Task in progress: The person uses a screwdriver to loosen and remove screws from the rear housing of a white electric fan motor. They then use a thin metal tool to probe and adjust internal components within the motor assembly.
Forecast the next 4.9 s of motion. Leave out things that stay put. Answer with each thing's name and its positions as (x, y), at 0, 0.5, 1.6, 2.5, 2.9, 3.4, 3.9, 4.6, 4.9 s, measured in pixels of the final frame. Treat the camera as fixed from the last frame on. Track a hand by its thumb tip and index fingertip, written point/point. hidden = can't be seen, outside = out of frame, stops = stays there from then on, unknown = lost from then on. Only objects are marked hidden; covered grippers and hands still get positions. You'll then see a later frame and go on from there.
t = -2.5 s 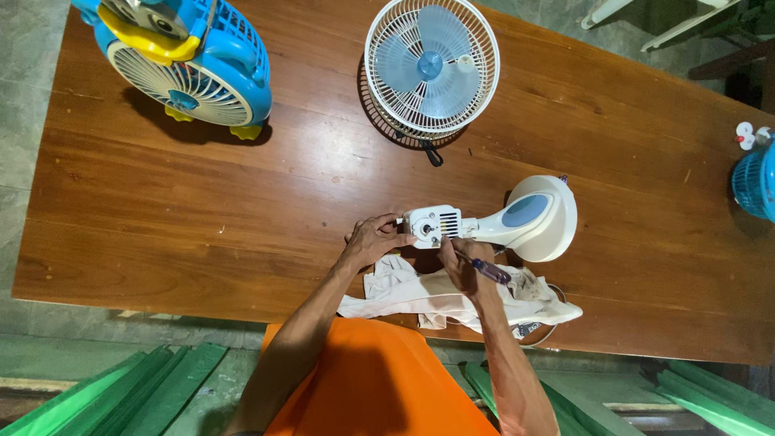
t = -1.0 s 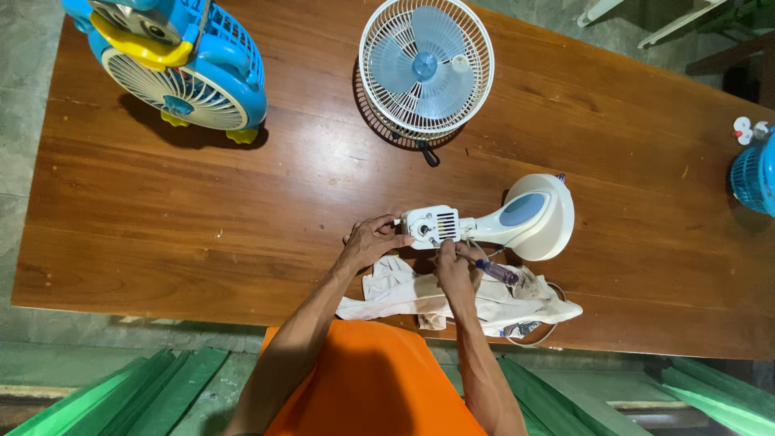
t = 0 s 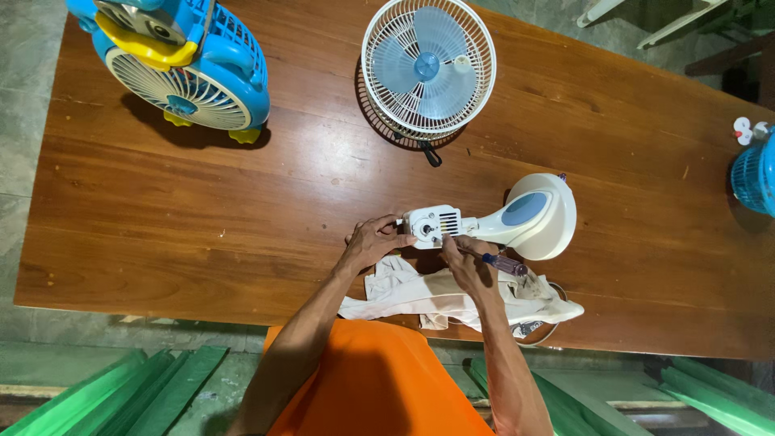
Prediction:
large purple-handled screwdriver: (488, 258) (470, 268) (489, 268) (484, 251) (478, 259) (493, 273) (479, 261) (483, 256) (487, 265)

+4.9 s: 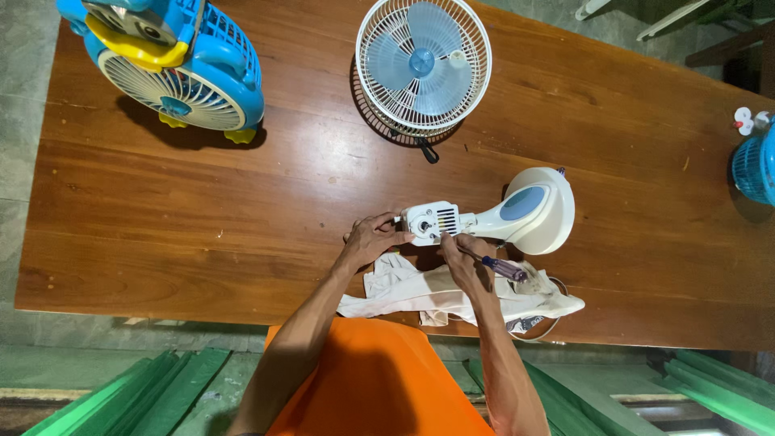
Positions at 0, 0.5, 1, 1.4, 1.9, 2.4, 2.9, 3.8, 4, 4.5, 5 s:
left hand: (411, 241)/(394, 214) (412, 242)/(394, 215) (410, 240)/(395, 216) (412, 241)/(394, 217) (413, 242)/(393, 217) (422, 250)/(420, 203) stops

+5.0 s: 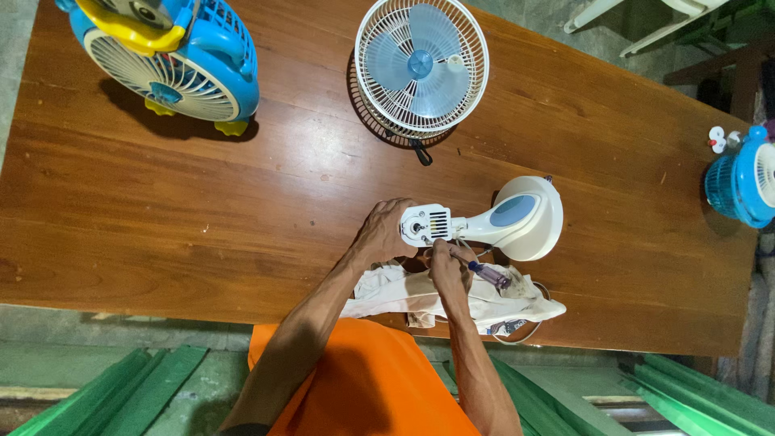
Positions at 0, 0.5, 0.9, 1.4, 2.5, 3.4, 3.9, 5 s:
white fan body with motor and base: (484, 226) (485, 227) (485, 226) (485, 225) (484, 224) (500, 197) (552, 210) (508, 202)
large purple-handled screwdriver: (473, 266) (479, 268) (471, 266) (472, 263) (468, 266) (513, 312) (549, 291) (505, 257)
left hand: (415, 255)/(411, 204) (413, 251)/(412, 203) (413, 254)/(410, 201) (414, 252)/(411, 202) (413, 249)/(413, 203) (425, 227)/(422, 187) (509, 207)/(517, 157) (533, 224)/(486, 145)
right hand: (441, 243)/(428, 255) (438, 241)/(442, 256) (431, 241)/(438, 254) (440, 240)/(428, 252) (436, 235)/(431, 250) (490, 259)/(486, 250) (547, 242)/(538, 228) (529, 217)/(526, 198)

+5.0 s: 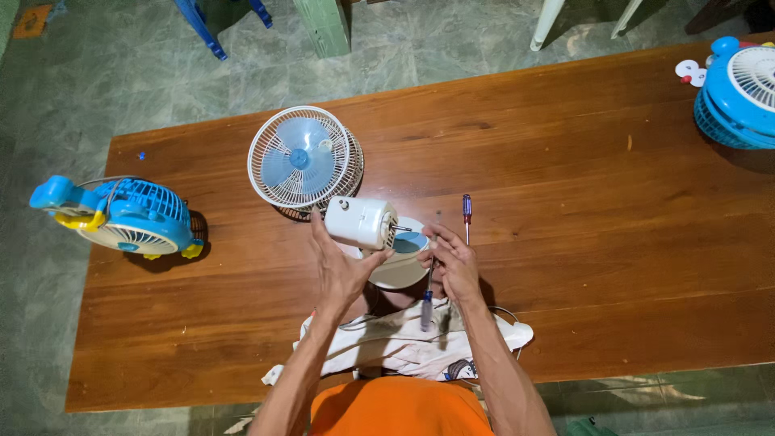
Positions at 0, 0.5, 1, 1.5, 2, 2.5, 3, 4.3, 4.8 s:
large purple-handled screwdriver: (429, 291) (430, 294) (421, 321) (403, 335) (408, 330) (409, 333) (410, 330) (420, 324) (412, 328)
left hand: (390, 255)/(310, 211) (374, 265)/(339, 194) (374, 273)/(334, 192) (369, 259)/(343, 183) (371, 260)/(341, 187) stops
right hand: (432, 244)/(430, 227) (416, 246)/(408, 233) (415, 268)/(409, 258) (396, 275)/(398, 257) (394, 271)/(398, 255) (391, 268)/(395, 252) (385, 265)/(383, 272) (396, 257)/(387, 266) (394, 258)/(396, 272)

